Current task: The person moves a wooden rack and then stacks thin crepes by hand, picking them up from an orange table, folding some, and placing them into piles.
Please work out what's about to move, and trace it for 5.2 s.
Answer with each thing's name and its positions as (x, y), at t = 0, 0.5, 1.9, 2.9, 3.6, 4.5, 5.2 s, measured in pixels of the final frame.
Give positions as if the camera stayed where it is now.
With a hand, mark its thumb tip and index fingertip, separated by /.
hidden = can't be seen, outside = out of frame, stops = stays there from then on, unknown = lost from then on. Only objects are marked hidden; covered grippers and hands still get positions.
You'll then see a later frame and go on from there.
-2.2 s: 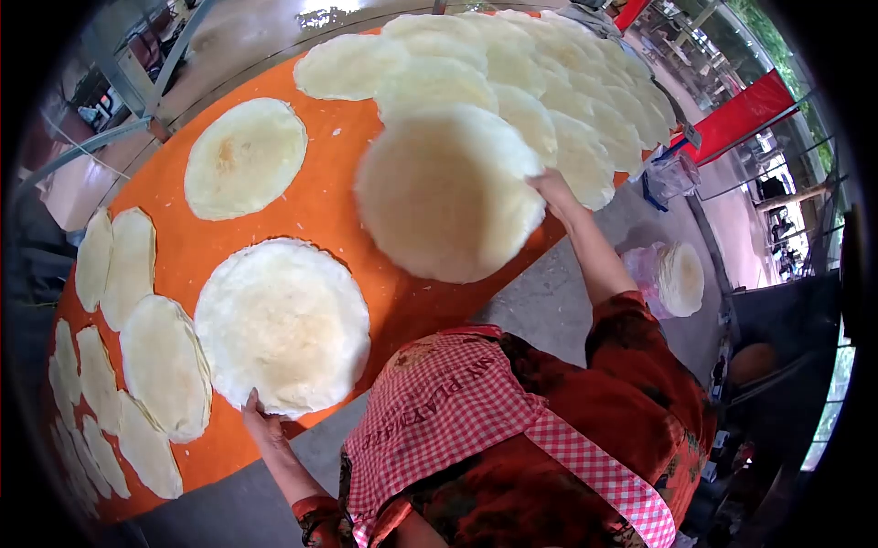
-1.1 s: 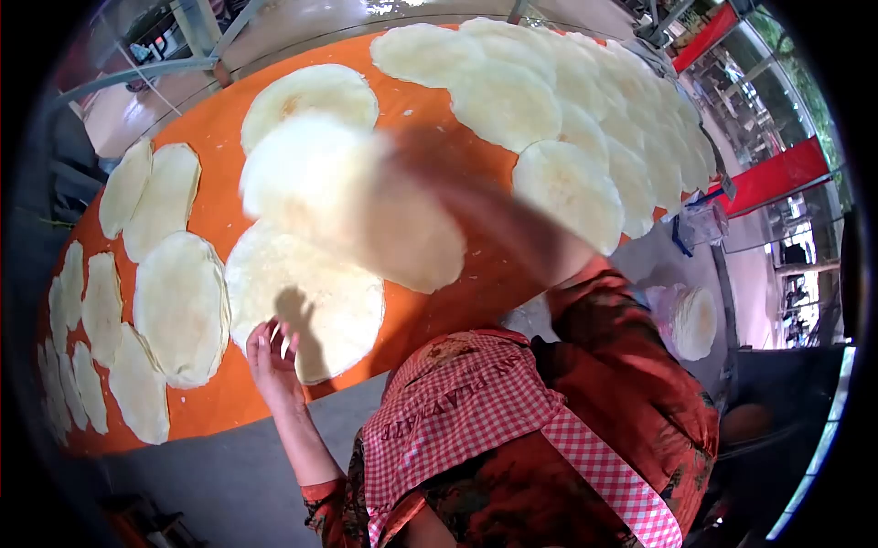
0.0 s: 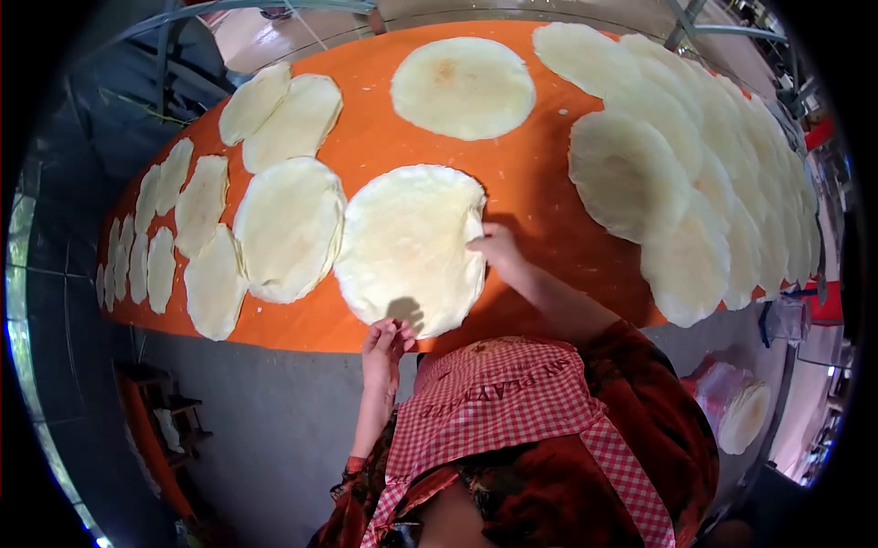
small stack of pale crepes: (410, 251) (326, 194) (377, 272) (394, 272) (375, 269) (356, 262) (324, 250)
left hand: (390, 327)/(392, 322) (294, 293)/(321, 277) (325, 283)/(342, 271) (323, 278)/(328, 270) (317, 275)/(324, 269) (280, 273)/(292, 265) (266, 280)/(269, 271)
right hand: (470, 242)/(466, 235) (316, 265)/(301, 255) (335, 288)/(341, 275) (364, 274)/(367, 270) (409, 273)/(413, 248) (358, 235)/(361, 237) (612, 69)/(616, 64)

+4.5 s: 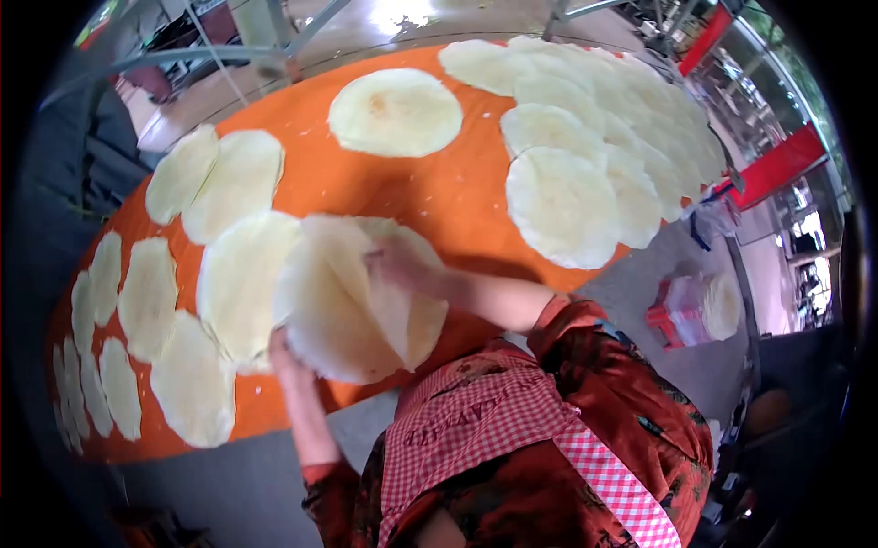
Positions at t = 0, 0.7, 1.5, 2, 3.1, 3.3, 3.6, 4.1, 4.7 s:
small stack of pale crepes: (357, 296) (315, 297) (397, 61) (422, 63) stops
stack of crepes with browned centre: (395, 112) (395, 112) (395, 112) (395, 112) (245, 263) (277, 329) (293, 329) (300, 334) (300, 334)
thin pale crepe: hidden hidden hidden hidden (358, 128) (358, 128) (415, 128) (374, 64) hidden
thin translucent crepe: hidden hidden hidden hidden (347, 115) (347, 115) (347, 115) (347, 115) (374, 117)
left hand: (287, 329)/(295, 317) (284, 333)/(280, 325) (364, 215)/(365, 219) (373, 228)/(368, 225) (207, 320)/(230, 289) (213, 369)/(229, 339) (229, 385)/(240, 366) (255, 384)/(260, 378) (254, 384)/(260, 379)
right hand: (371, 254)/(372, 258) (529, 67)/(530, 63) (443, 30)/(441, 33) (449, 134)/(448, 141) (206, 326)/(206, 310) (329, 270)/(333, 270) (468, 152)/(469, 153) (424, 72)/(430, 77) (418, 125)/(419, 126)

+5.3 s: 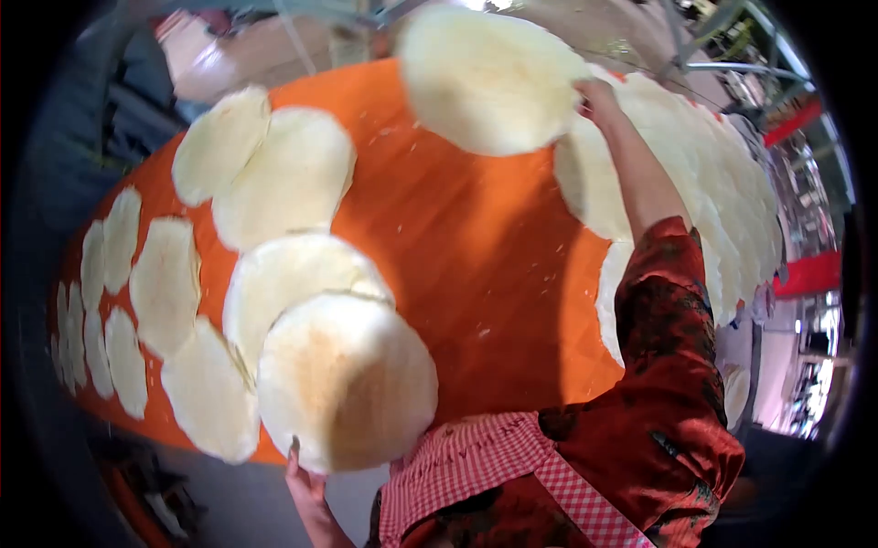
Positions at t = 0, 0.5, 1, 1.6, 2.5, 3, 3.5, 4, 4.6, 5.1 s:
stack of crepes with browned centre: (347, 382) (337, 393) (330, 391) (223, 406) (373, 338) (359, 340) (341, 334) (348, 342) (341, 352) (362, 327)
thin translucent crepe: (491, 82) (507, 124) stops
thin pale crepe: hidden hidden hidden hidden hidden hidden (519, 247) (555, 250) (599, 343) (573, 364)
left hand: (292, 450)/(299, 433) (306, 455)/(306, 431) (287, 440)/(296, 422) (254, 412)/(291, 393) (322, 387)/(324, 369) (310, 379)/(305, 371) (297, 397)/(290, 393) (306, 408)/(295, 398) (293, 421)/(286, 408) (276, 439)/(278, 417)
right hand: (573, 82)/(576, 84) (348, 444)/(332, 413) (315, 443)/(311, 427) (278, 513)/(255, 501) (338, 380)/(338, 375) (383, 326)/(381, 321) (584, 245)/(582, 239) (624, 236)/(620, 231) (669, 301)/(671, 290) (385, 340)/(381, 329)

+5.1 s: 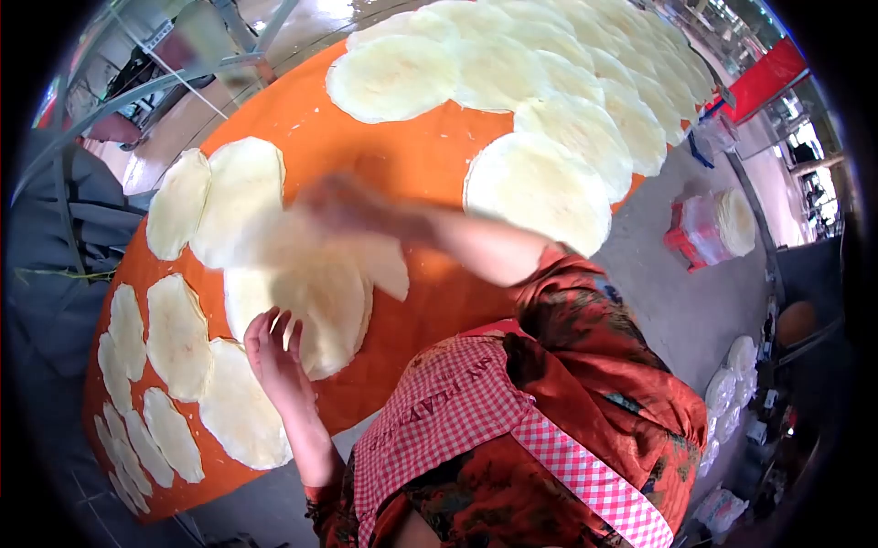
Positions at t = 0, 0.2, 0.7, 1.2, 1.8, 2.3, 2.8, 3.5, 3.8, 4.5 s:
stack of crepes with browned centre: (322, 247) (385, 131) (439, 108) stops
thick stack of pale crepes: (299, 301) (299, 301) (299, 301) (217, 306) (260, 360) (260, 355) (280, 329) (292, 359) (273, 367) (250, 398)
left hand: (266, 334)/(265, 318) (272, 373)/(271, 369) (313, 394)/(312, 391) (266, 419)/(266, 409) (249, 399)/(260, 371) (276, 391)/(262, 367) (298, 388)/(300, 379) (249, 423)/(262, 404) (247, 410)/(260, 389) (254, 412)/(258, 394)
right hand: (321, 214)/(316, 210) (440, 77)/(437, 80) (358, 261)/(364, 257) (191, 290)/(183, 271) (272, 403)/(272, 392) (265, 380)/(274, 379) (277, 390)/(274, 374) (466, 189)/(479, 162) (294, 418)/(279, 382) (279, 408)/(272, 391)

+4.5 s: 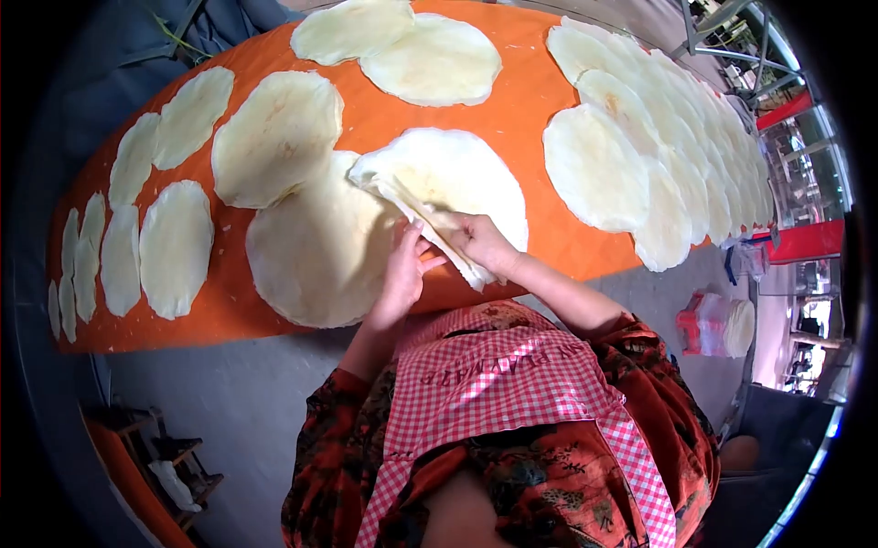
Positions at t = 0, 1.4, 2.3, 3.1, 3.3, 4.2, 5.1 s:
thick stack of pale crepes: (446, 201) (537, 15) (561, 18) (556, 21) hidden hidden hidden
thin translucent crepe: hidden (489, 85) (489, 85) (522, 56) (547, 20) hidden hidden
stack of pale crepes: (431, 59) (431, 59) (431, 59) (431, 59) (431, 59) (429, 41) (349, 194)
left hand: (418, 225)/(418, 213) (506, 138)/(500, 118) (504, 137)/(500, 117) (477, 129)/(472, 121) (462, 152)/(460, 145) (456, 156)/(456, 150) (302, 238)/(337, 215)
right hand: (449, 236)/(441, 218) outside (614, 23)/(618, 23) (505, 56)/(506, 54) (600, 15)/(600, 13) (472, 23)/(472, 23) (349, 256)/(353, 229)

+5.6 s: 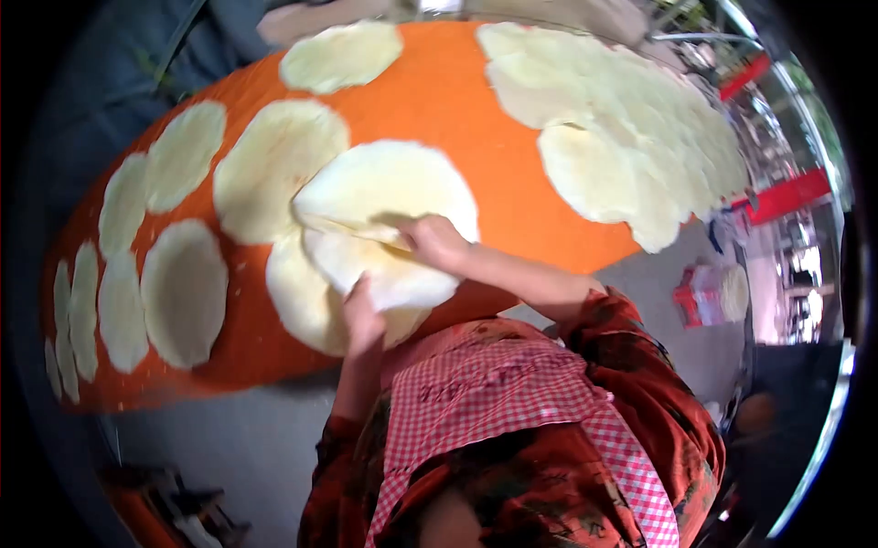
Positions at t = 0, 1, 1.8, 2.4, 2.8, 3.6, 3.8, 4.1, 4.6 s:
stack of pale crepes: (387, 222) (481, 151) (559, 205) stops
stack of pale crepes: (340, 56) (340, 56) (340, 56) (341, 52) (381, 23) (354, 229) (362, 228) (361, 233) (360, 226)
left hand: (367, 277)/(370, 268) (332, 258)/(337, 241) (383, 230)/(378, 222) (404, 177)/(392, 153) (402, 174)/(392, 151) (301, 279)/(329, 257) (334, 279)/(343, 266) (333, 289)/(329, 281) (320, 296)/(339, 273)
right hand: (411, 234)/(408, 227) (558, 148)/(549, 135) (524, 124)/(523, 124) (371, 37)/(376, 32) (353, 13)/(340, 6) (348, 286)/(344, 262) (360, 264)/(357, 254) (394, 193)/(397, 200) (361, 276)/(352, 264)

